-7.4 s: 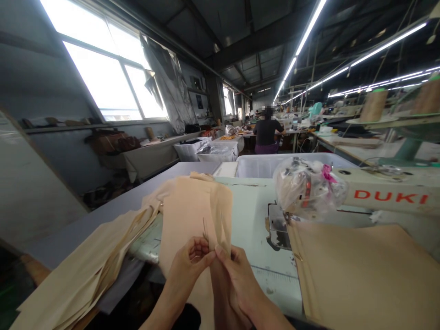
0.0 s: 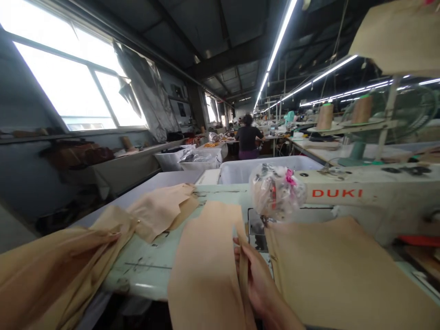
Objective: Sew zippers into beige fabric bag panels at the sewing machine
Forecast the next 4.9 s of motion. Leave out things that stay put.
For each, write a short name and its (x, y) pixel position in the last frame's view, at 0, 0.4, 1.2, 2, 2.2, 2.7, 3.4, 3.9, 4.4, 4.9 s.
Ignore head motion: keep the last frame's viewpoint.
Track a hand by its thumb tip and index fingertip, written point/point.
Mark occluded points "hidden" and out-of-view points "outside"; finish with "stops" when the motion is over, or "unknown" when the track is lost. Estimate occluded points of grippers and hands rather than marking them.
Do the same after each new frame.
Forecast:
beige fabric panel with zipper slit: (206, 270) (221, 261) (240, 249) (251, 258) (253, 265) (246, 266) (247, 265) (242, 254) (243, 236) (243, 240)
beige rectangular panel with zipper: (333, 273) (333, 273) (339, 267) (342, 271) (345, 274) (341, 276) (340, 273) (338, 267) (328, 246) (331, 250)
right hand: (239, 243)/(235, 242) (251, 244)/(245, 245) (280, 261)/(270, 241) (288, 274)/(270, 254) (286, 269)/(270, 251) (285, 270)/(270, 248) (285, 266)/(270, 253) (283, 254)/(269, 241) (279, 240)/(267, 229) (279, 240)/(267, 228)

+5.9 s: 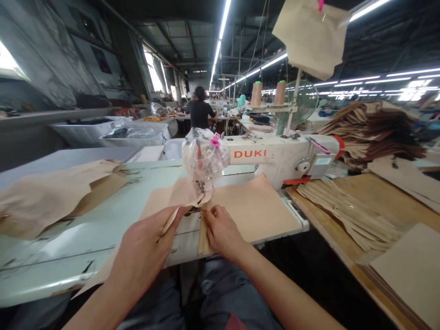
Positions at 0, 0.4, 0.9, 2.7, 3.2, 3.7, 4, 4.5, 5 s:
beige fabric panel with zipper slit: (162, 220) (157, 218) (155, 225) (172, 219) (172, 206) (176, 204) (175, 206) (170, 206) (170, 201)
beige rectangular panel with zipper: (247, 211) (247, 209) (246, 210) (250, 207) (247, 197) (246, 193) (249, 194) (244, 188) (244, 189)
left hand: (184, 215)/(189, 211) (184, 219)/(197, 215) (185, 227)/(196, 224) unknown
right hand: (211, 227)/(202, 217) (211, 248)/(200, 241) (209, 247)/(203, 246) (209, 223)/(201, 218) (207, 209)/(199, 204) (208, 192)/(204, 189) (206, 191)/(204, 188) (220, 203)/(216, 205) (208, 217)/(206, 215)

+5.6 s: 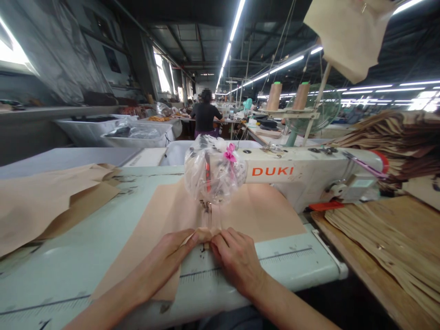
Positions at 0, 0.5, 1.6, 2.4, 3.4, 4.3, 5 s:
beige fabric panel with zipper slit: (165, 229) (166, 228) (166, 236) (166, 227) (170, 209) (166, 209) (166, 209)
beige rectangular panel with zipper: (260, 213) (259, 212) (261, 215) (260, 211) (258, 205) stops
right hand: (214, 242)/(216, 246) (218, 245)/(219, 253) (215, 243)/(208, 245) (215, 241)/(209, 238) (215, 228)/(213, 231) (210, 222)/(210, 223) (211, 220)/(212, 222)

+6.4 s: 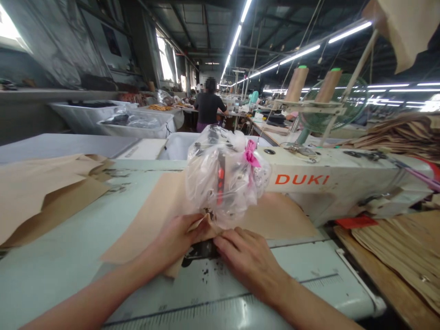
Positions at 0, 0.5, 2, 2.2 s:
left hand: (210, 221)/(209, 230) (210, 221)/(213, 226) (206, 217)/(211, 219) (206, 217)/(211, 220)
right hand: (222, 251)/(217, 249) (216, 240)/(212, 242) (215, 236)/(210, 235) (215, 236)/(212, 238)

